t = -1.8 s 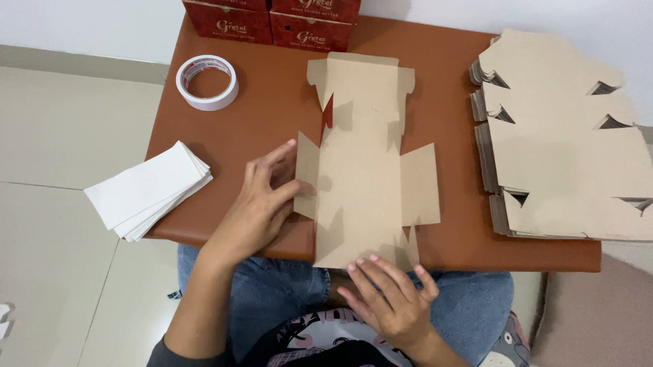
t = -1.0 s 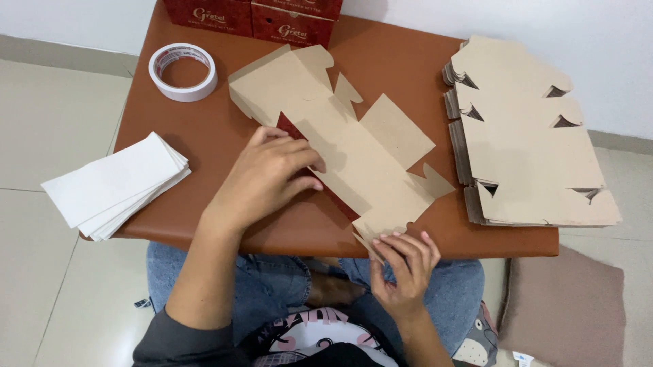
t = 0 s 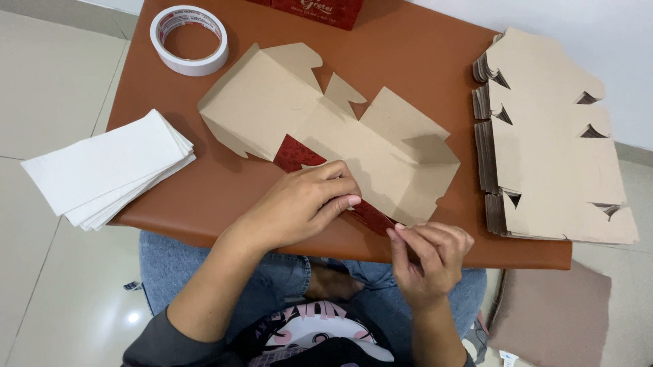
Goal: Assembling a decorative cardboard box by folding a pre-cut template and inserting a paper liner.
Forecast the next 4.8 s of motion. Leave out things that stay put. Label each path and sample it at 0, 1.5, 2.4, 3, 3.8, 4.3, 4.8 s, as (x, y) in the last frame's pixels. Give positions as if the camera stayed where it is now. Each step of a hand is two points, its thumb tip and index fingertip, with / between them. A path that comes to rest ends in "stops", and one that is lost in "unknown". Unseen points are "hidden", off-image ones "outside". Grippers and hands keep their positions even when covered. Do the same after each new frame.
red and kraft folding cardboard box: (352, 155) (338, 139) (361, 188) (376, 175) (358, 171) (342, 141) (360, 144)
left hand: (352, 200)/(350, 203) (424, 151)/(450, 137) (382, 136)/(393, 141) (386, 125)/(398, 128) (391, 119)/(402, 114) (248, 106)/(295, 73) (291, 150)/(283, 140)
right hand: (393, 227)/(401, 230) (446, 209)/(443, 206) (446, 180)/(453, 155) (437, 168)/(431, 155) (414, 165)/(407, 149) (350, 236)/(358, 200) (380, 216)/(381, 207)

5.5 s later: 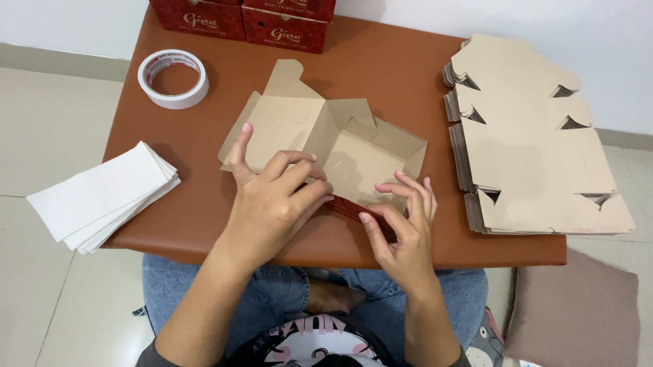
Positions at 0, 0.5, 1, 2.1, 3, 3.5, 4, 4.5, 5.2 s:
red and kraft folding cardboard box: (352, 158) (353, 158) (354, 161) (345, 159) (337, 159) (338, 156) (345, 166) (346, 158) (346, 158)
white paper liner sheet: (98, 193) (98, 193) (98, 193) (98, 193) (98, 193) (98, 193) (98, 193) (98, 193) (113, 179)
left hand: (328, 189)/(326, 189) (348, 194)/(353, 198) (344, 204)/(353, 199) (352, 223)/(353, 211) (344, 213)/(339, 209) (351, 216)/(344, 212) (326, 229)/(332, 213) (168, 198)/(164, 187) (71, 204)/(49, 198)
right hand: (360, 216)/(363, 214) (360, 217)/(362, 215) (384, 219)/(376, 191) (399, 197)/(387, 190) (370, 196)/(369, 193) (366, 209)/(351, 197) (389, 209)/(383, 176) (303, 245)/(297, 236) (154, 182)/(171, 154)

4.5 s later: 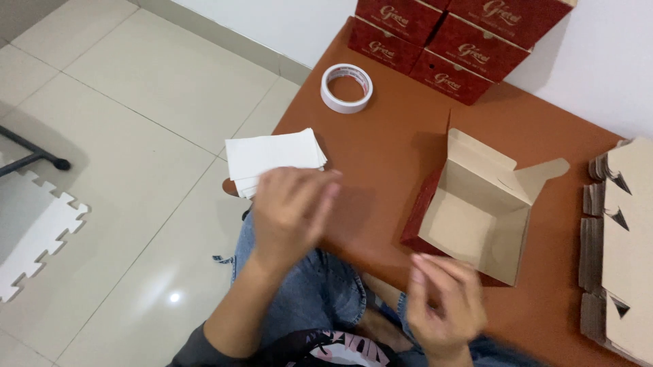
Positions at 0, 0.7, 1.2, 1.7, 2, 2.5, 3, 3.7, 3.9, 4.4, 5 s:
red and kraft folding cardboard box: (474, 209) (474, 209) (474, 209) (474, 209) (474, 209) (474, 209) (474, 209) (474, 209) (474, 209) (481, 205) (503, 205)
white paper liner sheet: (273, 154) (273, 152) (276, 152) (281, 151) (284, 149) (394, 187) (502, 231) (549, 236) stops
left hand: (331, 185)/(334, 175) (240, 161)/(229, 150) (239, 162)/(235, 156) (246, 162)/(242, 157) (246, 155)/(240, 155) (329, 167)/(321, 160) (427, 197)/(449, 196) (473, 157)/(461, 158) (442, 112)/(424, 116) (463, 109)/(467, 119) (483, 169)/(471, 130)
right hand: (416, 270)/(418, 260) (303, 166)/(323, 149) (303, 164)/(322, 151) (319, 157)/(325, 156) (333, 150)/(335, 149) (441, 210)/(434, 201) (509, 249)/(502, 245) (560, 211)/(558, 208) (618, 192)/(586, 180) (604, 189)/(570, 171) (561, 219)/(603, 185)

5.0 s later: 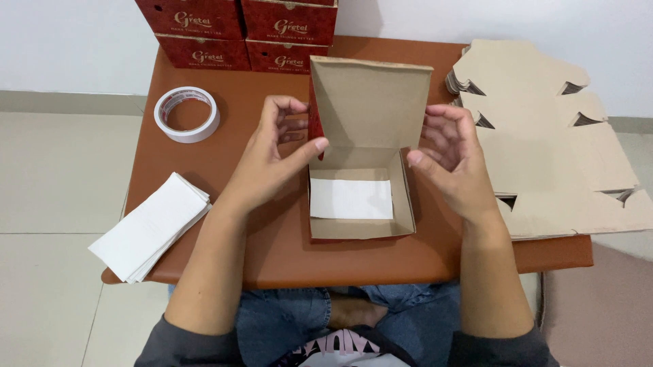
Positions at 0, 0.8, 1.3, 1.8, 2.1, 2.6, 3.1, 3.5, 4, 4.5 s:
red and kraft folding cardboard box: (363, 163) (361, 191) (360, 194) (357, 194) (359, 195) (361, 192) (361, 189) (357, 184) outside outside
left hand: (324, 143)/(301, 109) (293, 215)/(318, 160) (330, 245)/(335, 194) (326, 234)/(335, 212) (331, 249)/(332, 210) (329, 236)/(315, 190) (326, 237)/(317, 196) (316, 231)/(301, 188) (289, 50)/outside (277, 2)/outside
right hand: (408, 155)/(432, 108) (402, 206)/(406, 165) (394, 244)/(404, 189) (397, 234)/(396, 215) (400, 235)/(401, 218) (404, 224)/(402, 214) (404, 228)/(406, 210) (397, 230)/(407, 198) (388, 33)/outside outside

